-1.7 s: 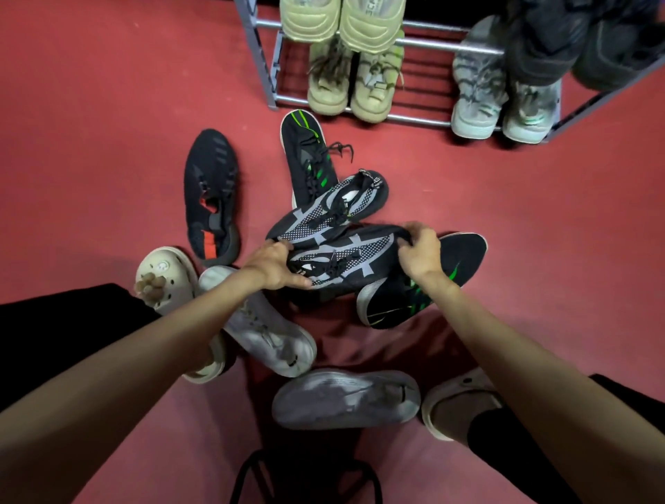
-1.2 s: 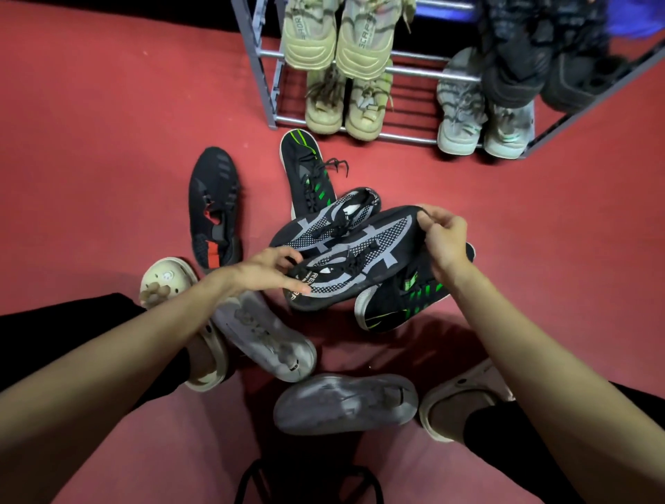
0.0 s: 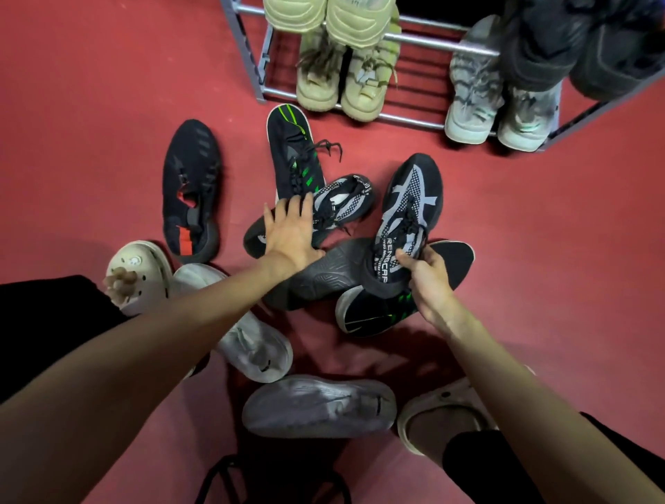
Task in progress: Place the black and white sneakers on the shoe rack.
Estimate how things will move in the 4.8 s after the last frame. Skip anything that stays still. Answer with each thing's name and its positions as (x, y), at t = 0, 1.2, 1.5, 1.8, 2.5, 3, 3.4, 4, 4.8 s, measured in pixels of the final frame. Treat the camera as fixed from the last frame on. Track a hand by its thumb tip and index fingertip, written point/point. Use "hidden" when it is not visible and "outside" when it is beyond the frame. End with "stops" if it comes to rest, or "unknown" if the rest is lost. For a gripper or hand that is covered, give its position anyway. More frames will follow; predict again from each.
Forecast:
black and white sneaker: (405, 223) (380, 228) (386, 239) (384, 250) (494, 160) outside outside outside outside
black and white sneaker: (318, 213) (304, 239) (304, 235) (307, 239) (287, 155) outside outside outside outside
left hand: (325, 253)/(306, 191) (275, 249)/(252, 257) (326, 275)/(272, 286) (320, 286)/(290, 290) (290, 185)/(269, 192) outside outside outside outside
right hand: (394, 254)/(395, 240) (378, 260)/(380, 241) (379, 259)/(380, 248) (383, 257)/(383, 250) (504, 197)/(531, 199) outside outside outside outside

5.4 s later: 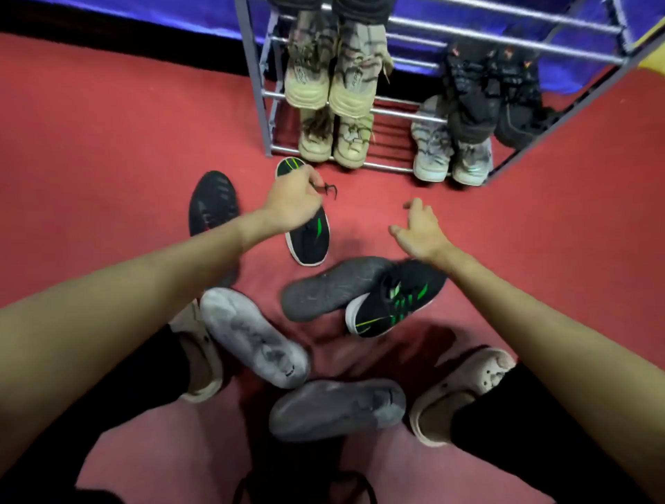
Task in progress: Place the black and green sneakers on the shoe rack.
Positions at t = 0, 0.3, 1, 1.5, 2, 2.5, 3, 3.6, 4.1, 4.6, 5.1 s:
black and green sneaker: (306, 220) (306, 220) (302, 207) (334, 229) (363, 257) (367, 251) (349, 244) (378, 226) (462, 120) (509, 8) outside
black and green sneaker: (397, 297) (397, 297) (398, 289) (403, 291) (403, 291) (403, 291) (402, 291) (450, 255) outside outside outside
left hand: (311, 196)/(320, 186) (312, 262)/(318, 254) (306, 241)/(294, 247) (347, 259)/(341, 259) (307, 244)/(297, 211) (317, 248)/(318, 252) (324, 266)/(315, 267) (339, 271)/(343, 255) (407, 179)/(421, 171) (491, 41)/(510, 37) (519, 24)/(516, 28)
right hand: (391, 228)/(407, 211) (381, 314)/(404, 305) (368, 306)/(374, 311) (369, 245)/(366, 255) (402, 250)/(386, 240) (433, 233)/(425, 233) (381, 304)/(374, 313) (452, 261)/(439, 265) (610, 182)/(596, 211) outside/(635, 75) (640, 5)/(635, 31)

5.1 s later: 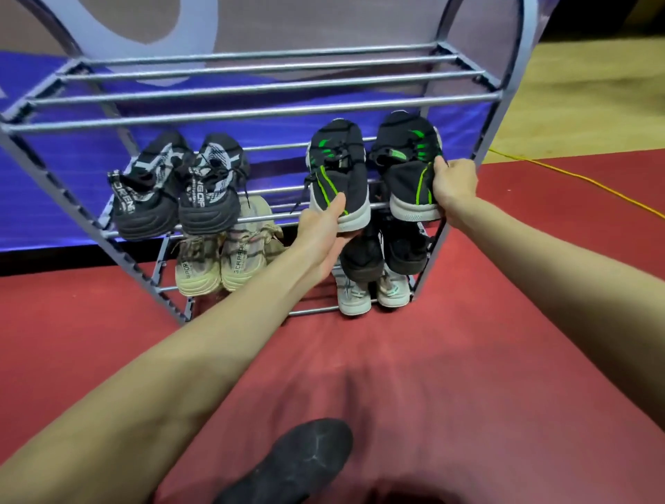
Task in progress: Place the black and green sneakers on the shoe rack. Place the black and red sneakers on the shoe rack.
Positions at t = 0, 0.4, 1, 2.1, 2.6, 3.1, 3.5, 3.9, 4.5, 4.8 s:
black and green sneaker: (339, 173) (346, 169) (354, 171) hidden hidden hidden hidden hidden hidden hidden
black and red sneaker: (116, 449) (116, 449) (116, 449) (116, 449) (109, 440) (119, 434) (167, 414) (191, 432) (213, 437) (214, 438)
black and red sneaker: (291, 463) (291, 463) (291, 463) (291, 463) (284, 472) (313, 439) (293, 436) stops
left hand: (344, 202)/(349, 200) (356, 189)/(356, 191) (360, 190)/(367, 201) outside/(145, 503) (140, 486)/(106, 477) (145, 477)/(136, 468) (167, 457)/(169, 442) (210, 473)/(212, 459) (221, 489)/(201, 493) outside/(207, 491)
right hand: (440, 160)/(444, 180) (428, 162)/(424, 170) (395, 213)/(424, 175) outside/(299, 480) (248, 490)/(276, 495) (280, 452)/(296, 448) (273, 462)/(277, 456) (271, 476)/(313, 446) (281, 496)/(300, 481) (281, 493)/(302, 489)

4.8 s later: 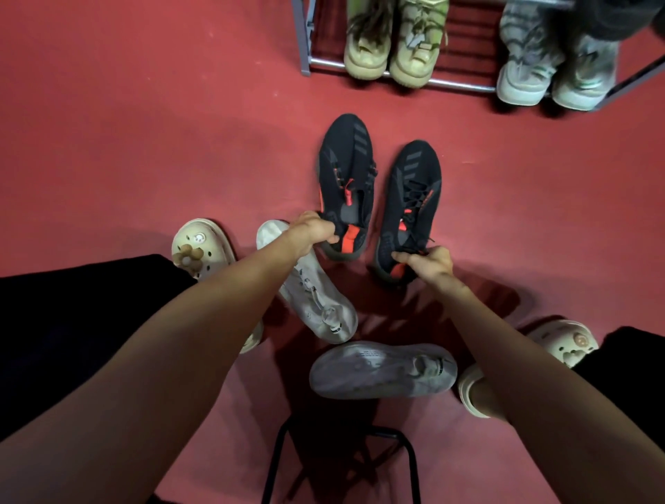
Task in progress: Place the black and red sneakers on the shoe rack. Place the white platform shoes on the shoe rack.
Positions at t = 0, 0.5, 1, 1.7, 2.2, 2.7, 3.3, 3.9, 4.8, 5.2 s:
black and red sneaker: (347, 187) (388, 161) hidden hidden hidden hidden hidden hidden hidden hidden
black and red sneaker: (408, 212) (453, 203) outside hidden hidden hidden hidden hidden hidden hidden
white platform shoe: (309, 284) (309, 284) (309, 284) (309, 284) (309, 284) (309, 284) (309, 284) (309, 284) (309, 282) (341, 262)
white platform shoe: (383, 371) (383, 371) (383, 371) (383, 371) (383, 371) (383, 371) (383, 371) (383, 371) (399, 349) (471, 287)
left hand: (336, 239)/(328, 229) (346, 217)/(337, 191) (507, 67)/outside unknown
right hand: (392, 252)/(406, 255) (461, 216)/(465, 227) outside unknown

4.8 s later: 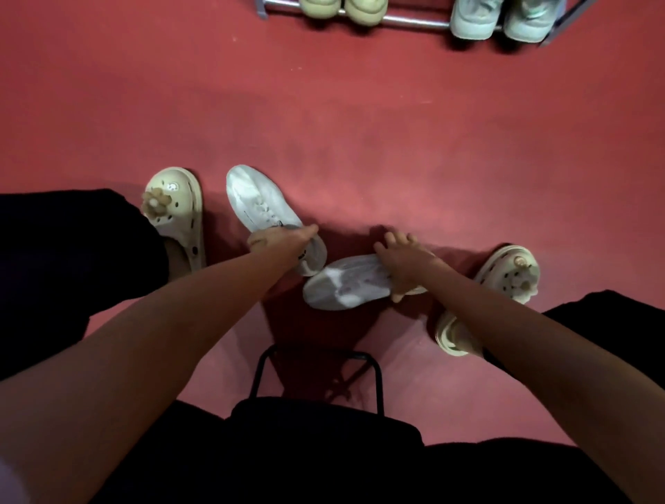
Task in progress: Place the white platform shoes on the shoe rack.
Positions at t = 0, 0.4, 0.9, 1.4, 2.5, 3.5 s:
white platform shoe: (274, 219) (287, 181) outside hidden hidden hidden
white platform shoe: (363, 281) (406, 201) outside hidden hidden hidden
left hand: (318, 220)/(286, 239) (313, 153)/(297, 171) outside unknown
right hand: (397, 300)/(381, 248) (405, 228)/(432, 219) outside unknown

